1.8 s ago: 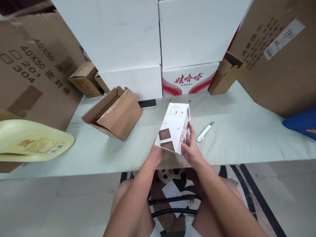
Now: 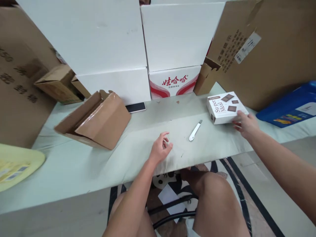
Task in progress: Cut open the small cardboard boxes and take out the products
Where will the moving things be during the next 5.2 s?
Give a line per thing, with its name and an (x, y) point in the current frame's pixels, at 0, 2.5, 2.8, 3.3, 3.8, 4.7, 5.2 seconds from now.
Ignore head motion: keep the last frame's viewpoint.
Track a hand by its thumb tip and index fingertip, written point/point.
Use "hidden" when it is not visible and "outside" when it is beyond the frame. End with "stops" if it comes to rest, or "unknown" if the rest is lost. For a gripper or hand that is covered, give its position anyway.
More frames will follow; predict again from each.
brown cardboard box with notched flap: (96, 121) (92, 123) (141, 107) (227, 99) (218, 87) (215, 85) (216, 88)
white Su-per Meal product box: (226, 107) (199, 83) (199, 83) (199, 83) (199, 83) hidden hidden
left hand: (171, 143)/(169, 134) (162, 142)/(163, 140) (164, 168)/(155, 168) (171, 153)/(165, 159) (174, 142)/(165, 146) (173, 140)/(165, 144) (162, 145)/(160, 146)
right hand: (234, 112)/(236, 111) (88, 136)/(91, 140) (159, 101)/(163, 101) (252, 111)/(252, 111) unknown

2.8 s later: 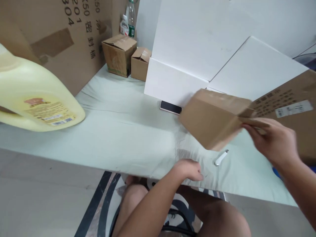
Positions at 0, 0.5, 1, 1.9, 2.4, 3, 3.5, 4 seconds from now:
brown cardboard box with notched flap: (215, 118) (274, 145) (272, 132) (253, 124) (248, 125) stops
brown cardboard box with green print: (119, 55) (119, 55) (119, 55) (119, 55) (119, 55) (108, 62) (118, 63) hidden
left hand: (198, 179)/(194, 176) (206, 167)/(202, 171) (208, 158)/(201, 158) (207, 156)/(201, 157) (205, 157)/(200, 157) (160, 143)/(148, 146) (136, 128)/(126, 138) (101, 122)/(107, 117)
right hand: (245, 124)/(240, 124) (289, 165)/(288, 165) unknown

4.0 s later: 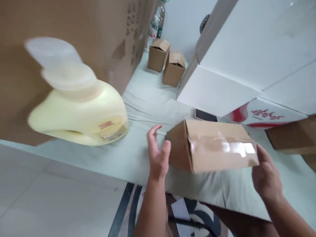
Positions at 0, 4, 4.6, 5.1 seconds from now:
white utility knife: hidden outside (313, 166) (284, 163)
left hand: (169, 143)/(166, 133) (284, 181)/(259, 149) (271, 163)/(255, 145) (274, 159)/(272, 173)

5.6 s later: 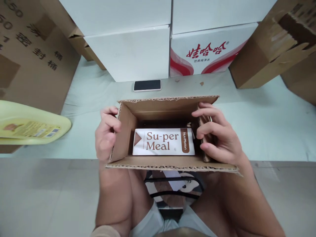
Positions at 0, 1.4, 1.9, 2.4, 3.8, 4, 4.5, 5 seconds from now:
brown cardboard box with green print: (165, 135) (157, 124) (94, 121) (77, 121) stops
white Su-per Meal product box: (164, 142) (125, 69) (175, 106) (208, 130) outside (214, 69) (259, 106) (267, 97)
left hand: (126, 134)/(124, 135) (130, 103)/(99, 31) unknown
right hand: (194, 145)/(193, 142) (211, 114)/(200, 115) (152, 135)/(144, 137) unknown

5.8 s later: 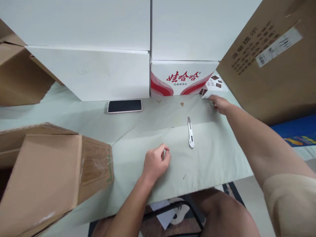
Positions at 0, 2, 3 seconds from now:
brown cardboard box with green print: (49, 178) (265, 131) (233, 86)
white Su-per Meal product box: (213, 86) (199, 108) hidden
left hand: (166, 152)/(168, 155) (167, 175)/(167, 183) (169, 158)/(162, 168)
right hand: (208, 98)/(209, 97) (314, 175)/(311, 161) (265, 93)/(252, 91)

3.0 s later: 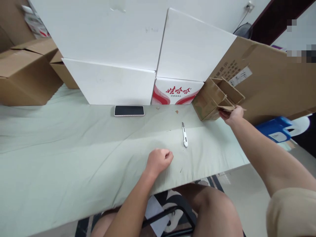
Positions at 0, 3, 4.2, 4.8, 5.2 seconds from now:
brown cardboard box with green print: (215, 100) hidden (219, 112) stops
plain taped brown cardboard box: (27, 72) (25, 84) (161, 154) (166, 162) (162, 157)
right hand: (236, 106)/(227, 104) (14, 105)/(10, 89) (191, 167)/(188, 157) (198, 172)/(190, 157) (193, 163)/(186, 148)

